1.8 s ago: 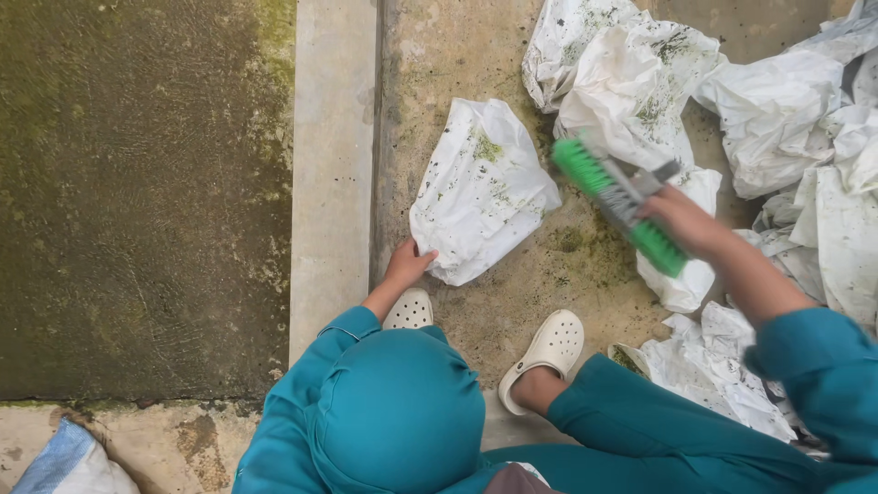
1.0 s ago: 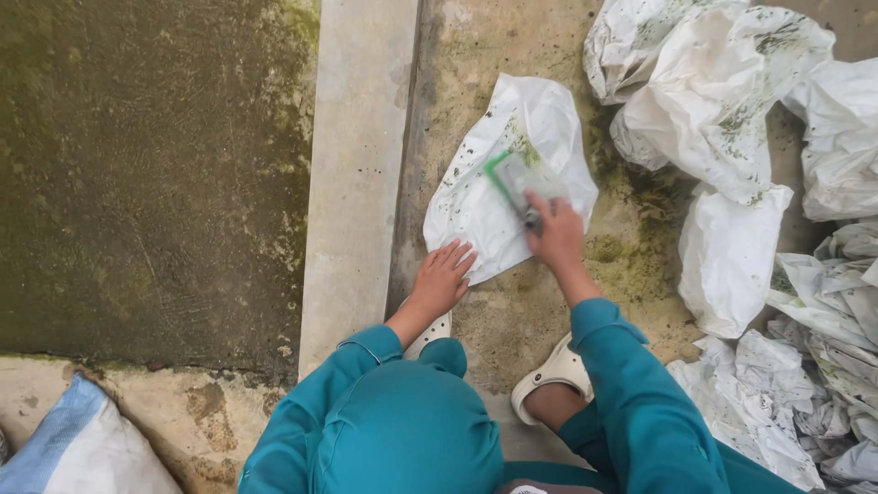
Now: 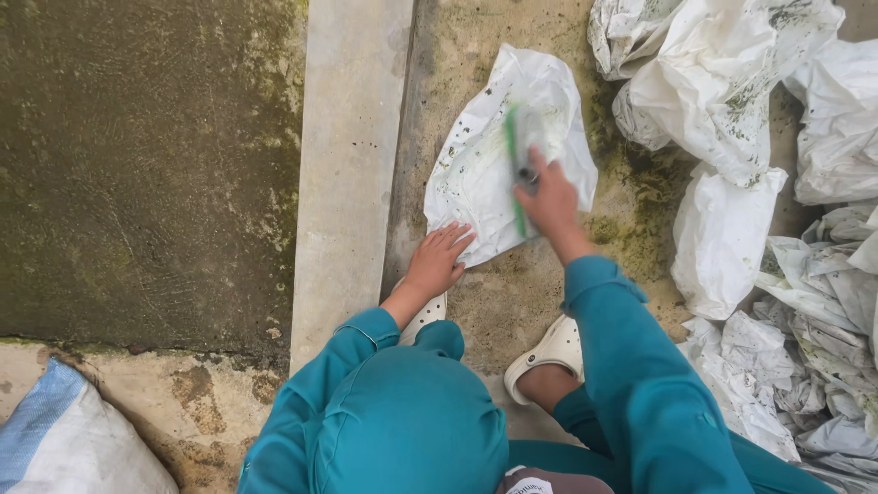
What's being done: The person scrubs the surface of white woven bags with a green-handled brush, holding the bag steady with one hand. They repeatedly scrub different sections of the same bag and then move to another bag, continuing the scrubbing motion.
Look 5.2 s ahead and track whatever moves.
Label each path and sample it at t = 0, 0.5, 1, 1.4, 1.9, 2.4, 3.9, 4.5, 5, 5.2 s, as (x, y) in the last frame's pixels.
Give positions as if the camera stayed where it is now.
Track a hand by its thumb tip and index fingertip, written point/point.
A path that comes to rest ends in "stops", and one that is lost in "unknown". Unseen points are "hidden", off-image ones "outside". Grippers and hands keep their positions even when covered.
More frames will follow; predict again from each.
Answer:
green and gray scrub brush: (525, 167) (490, 184) (509, 153) (554, 183) (527, 215) (566, 213) (571, 245) (501, 268) (501, 280) (521, 270)
left hand: (461, 268)/(474, 238) (460, 269)/(473, 239) (458, 270)/(473, 240) (459, 269)/(473, 241) (459, 268)/(472, 242) (459, 266)/(473, 240) (464, 240)/(459, 234) (468, 238)/(457, 238) stops
right hand: (513, 196)/(522, 156) (498, 203)/(492, 158) (501, 180)/(515, 138) (537, 209)/(547, 165) (532, 245)/(523, 205) (561, 242)/(566, 201) (543, 263)/(566, 230) (492, 289)/(509, 250) (487, 293)/(510, 261) (502, 276)/(532, 249)

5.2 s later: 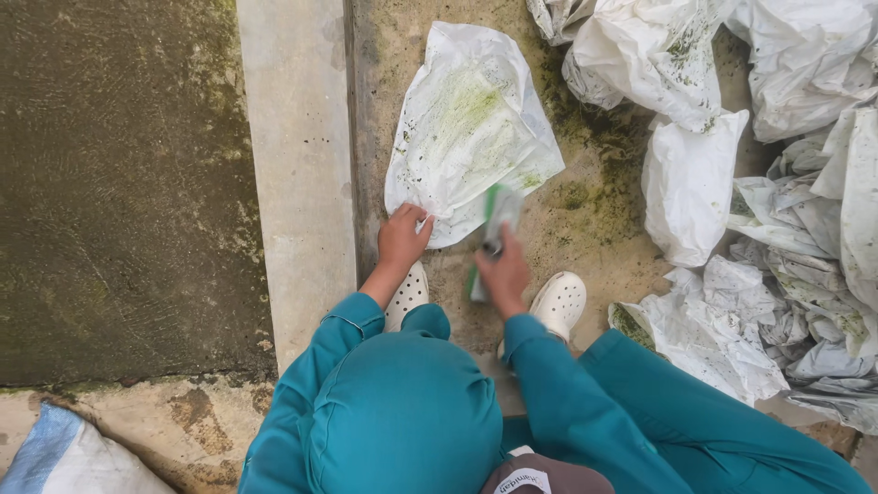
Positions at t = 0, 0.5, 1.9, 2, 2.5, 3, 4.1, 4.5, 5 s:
green and gray scrub brush: (494, 243) (475, 244) (472, 241) (473, 242) (489, 188) (448, 199) (457, 107) (460, 96) (457, 107)
left hand: (433, 220)/(425, 223) (434, 224)/(426, 221) (413, 211)/(402, 203) (411, 212)/(385, 188) (442, 234)/(433, 203) (436, 243)/(430, 217) (430, 249)/(428, 224) stops
right hand: (477, 251)/(502, 221) (461, 255)/(485, 223) (468, 261)/(478, 219) (466, 264)/(474, 221) (478, 210)/(488, 171) (464, 213)/(442, 178) (451, 132)/(449, 85) (453, 120)/(454, 77) (453, 135)/(447, 88)

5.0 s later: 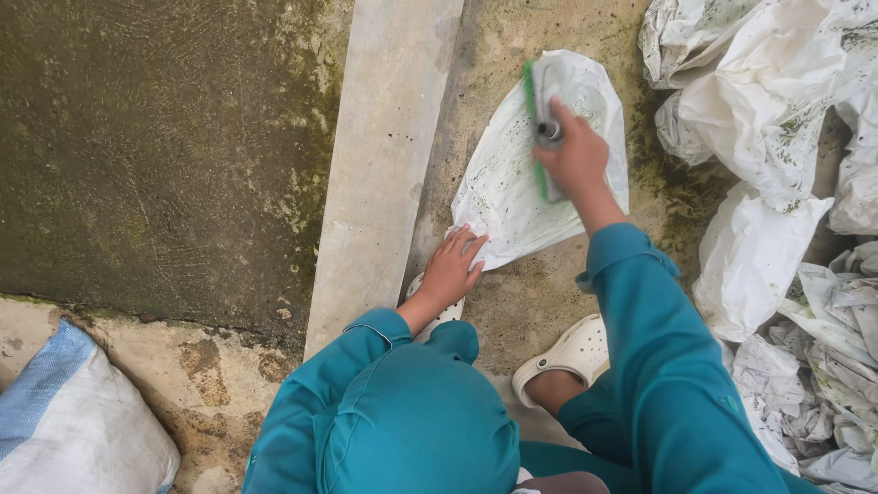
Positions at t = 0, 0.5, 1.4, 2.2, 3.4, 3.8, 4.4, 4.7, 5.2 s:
green and gray scrub brush: (547, 129) (517, 155) (503, 233) (483, 232) (529, 230) (627, 174) (633, 236) (654, 233) (592, 233)
white bag with green stains: (538, 161) (542, 159) (543, 162) (540, 162) (544, 162) (541, 164) (563, 170) (572, 173) (563, 183)
left hand: (480, 265)/(486, 238) (481, 265)/(483, 239) (476, 269)/(460, 232) (476, 269)/(455, 240) (478, 270)/(458, 245) (483, 251)/(451, 212) (493, 188)/(496, 182) (529, 244)/(533, 244) (499, 255)/(482, 209)
right hand: (535, 156)/(543, 108) (516, 186)/(515, 141) (517, 254)/(504, 215) (492, 258)/(478, 218) (539, 262)/(526, 219) (613, 198)/(641, 158) (609, 249)/(664, 241) (628, 243)/(680, 230) (583, 246)/(612, 210)

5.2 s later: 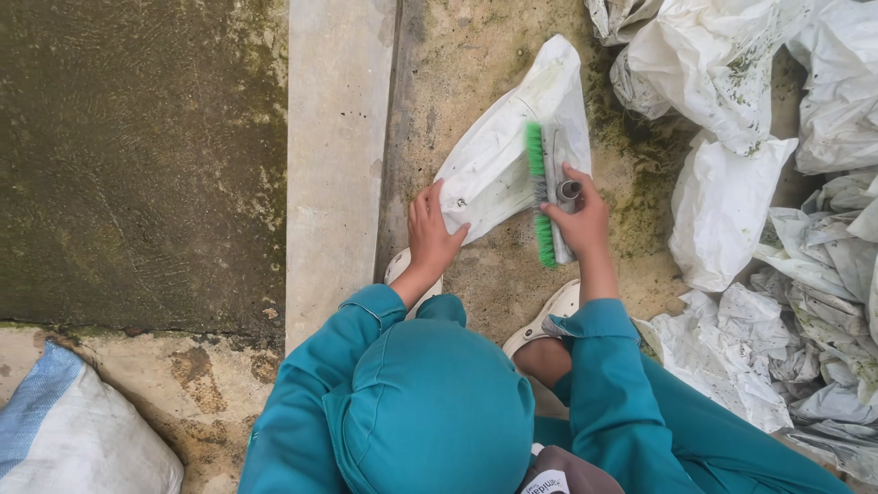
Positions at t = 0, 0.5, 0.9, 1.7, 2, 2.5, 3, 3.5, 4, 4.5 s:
green and gray scrub brush: (551, 192) (636, 164) (525, 208) (508, 182) (511, 179) (495, 202) (523, 177) (564, 148) (524, 166) (487, 182)
white bag with green stains: (519, 145) (557, 115) (530, 106) (530, 116) (526, 116) (526, 115) (526, 114) (528, 110) (530, 111) (519, 114)
left hand: (465, 226)/(442, 181) (516, 186)/(501, 155) (473, 178)/(471, 152) (460, 178)/(459, 133) (459, 179)/(460, 134) (455, 178)/(459, 133) (456, 179)/(460, 131) (456, 180)/(461, 137) (459, 185)/(462, 165) (458, 194)/(462, 187)
right hand: (544, 207)/(568, 167) (612, 186)/(665, 152) (508, 228)/(534, 195) (504, 209)/(510, 173) (509, 209)/(515, 172) (500, 230)/(499, 185) (517, 204)/(523, 163) (539, 166)/(561, 133) (517, 191)/(527, 152) (488, 202)/(487, 160)

